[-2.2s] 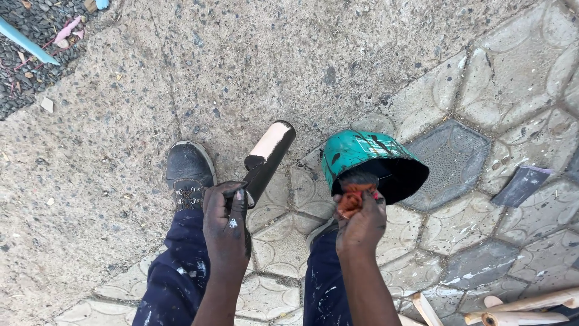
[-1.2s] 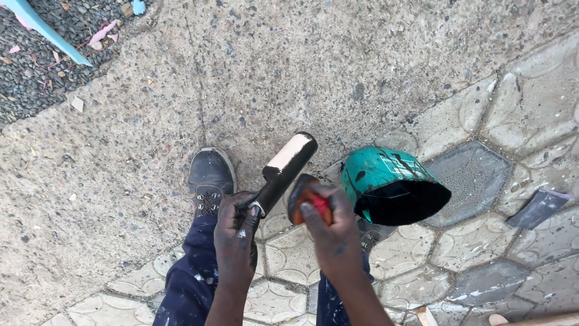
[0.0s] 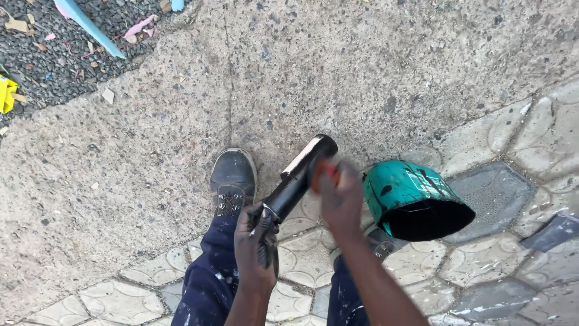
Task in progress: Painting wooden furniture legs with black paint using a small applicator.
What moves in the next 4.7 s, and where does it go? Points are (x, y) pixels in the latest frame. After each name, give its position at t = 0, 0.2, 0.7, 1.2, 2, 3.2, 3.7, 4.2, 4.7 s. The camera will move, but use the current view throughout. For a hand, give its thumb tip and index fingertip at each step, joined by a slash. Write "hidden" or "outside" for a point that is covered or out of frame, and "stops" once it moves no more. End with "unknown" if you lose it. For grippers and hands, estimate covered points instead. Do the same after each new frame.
wooden furniture leg painted black: (297, 179) (295, 178) (292, 176) (293, 181) (320, 186) (320, 181) (318, 182) (323, 183) (323, 185)
orange sponge applicator with red tie: (322, 174) (288, 249) (288, 207) (313, 169) (349, 152) (320, 223) (323, 240) (369, 156) (350, 177)
left hand: (268, 216)/(265, 207) (262, 214)/(260, 203) (261, 219)/(253, 202) (262, 216)/(256, 202) (302, 233)/(306, 222) (295, 218)/(298, 208) (294, 219)/(297, 209) (306, 218)/(296, 207) (312, 227)/(293, 210)
right hand: (327, 176)/(325, 171) (290, 251)/(285, 243) (284, 222)/(283, 207) (307, 173)/(312, 164) (353, 151)/(351, 145) (323, 234)/(321, 223) (327, 230)/(316, 232) (378, 151)/(372, 143) (357, 178)/(354, 173)

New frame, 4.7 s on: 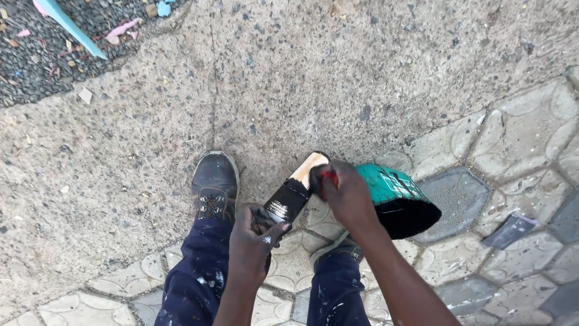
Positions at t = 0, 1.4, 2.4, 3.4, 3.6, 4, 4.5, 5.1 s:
wooden furniture leg painted black: (296, 189) (298, 196) (302, 206) (296, 202) (302, 203) (309, 198) stops
orange sponge applicator with red tie: (321, 180) (339, 181) (311, 193) (296, 200) (326, 161) (349, 230) (381, 206) (367, 220)
left hand: (286, 230)/(267, 214) (285, 236)/(271, 216) (298, 248)/(287, 234) (288, 250)/(276, 240) (292, 250)/(276, 236) (305, 239)/(287, 227) stops
right hand: (327, 181)/(324, 177) (337, 176)/(337, 172) (318, 217)/(305, 198) (297, 209)/(294, 199) (331, 161)/(330, 150) (366, 223)/(357, 214) (378, 203)/(385, 204) (379, 215)/(369, 209)

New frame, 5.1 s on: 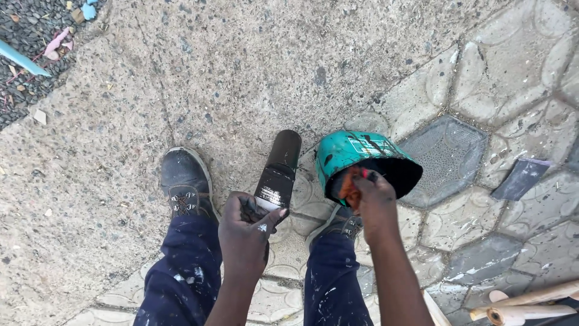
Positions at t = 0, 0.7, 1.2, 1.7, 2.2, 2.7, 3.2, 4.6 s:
wooden furniture leg painted black: (279, 171) (272, 170) (261, 164) (255, 165) (258, 168) (256, 170) (262, 177) (265, 157)
orange sponge applicator with red tie: (349, 186) (336, 196) (315, 184) (289, 127) (289, 129) (258, 160) (270, 146) (284, 130)
left hand: (281, 214)/(258, 210) (268, 215)/(246, 201) (249, 207)/(232, 199) (242, 205)/(229, 200) (250, 209)/(235, 201) (246, 213)/(232, 204) (255, 220)/(236, 206) (242, 199)/(239, 197)
right hand: (361, 178)/(350, 174) (348, 187)/(338, 188) (324, 173)/(317, 164) (290, 122)/(293, 124) (291, 128)/(290, 121) (258, 162)/(261, 163) (273, 150)/(273, 155) (288, 126)/(284, 128)

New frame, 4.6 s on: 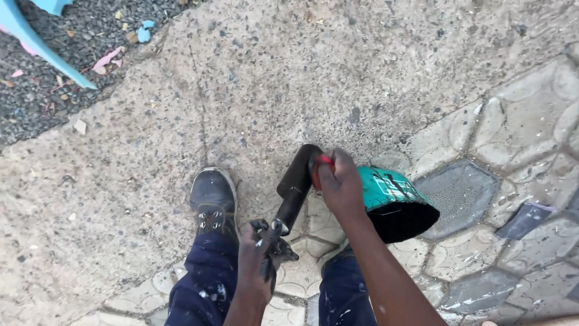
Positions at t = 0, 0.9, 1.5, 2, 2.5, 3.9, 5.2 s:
wooden furniture leg painted black: (295, 188) (276, 178) (268, 176) (269, 176) (271, 167) (309, 149) (300, 149)
orange sponge applicator with red tie: (319, 169) (273, 223) (301, 153) (276, 184) (283, 206) (336, 175) (337, 170)
left hand: (271, 227)/(266, 223) (245, 222)/(256, 223) (233, 215)/(251, 222) (232, 213)/(244, 216) (239, 203)/(251, 212) (305, 164)/(307, 155) (305, 145)/(309, 143)
right hand: (324, 166)/(320, 168) (279, 223)/(272, 220) (305, 148)/(301, 145) (281, 200)/(272, 188) (289, 199)/(284, 197) (330, 189)/(330, 170) (330, 166)/(347, 166)

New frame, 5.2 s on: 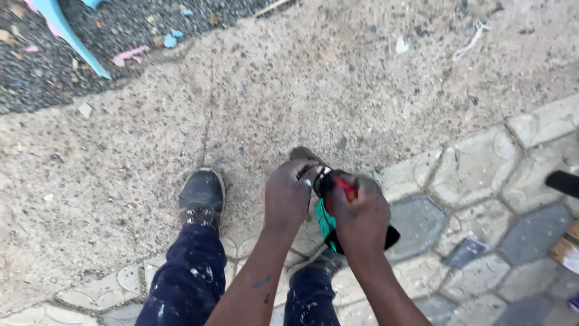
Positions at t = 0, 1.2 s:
left hand: (317, 164)/(318, 163) (327, 201)/(321, 169)
right hand: (334, 185)/(347, 187) (330, 191)/(327, 185)

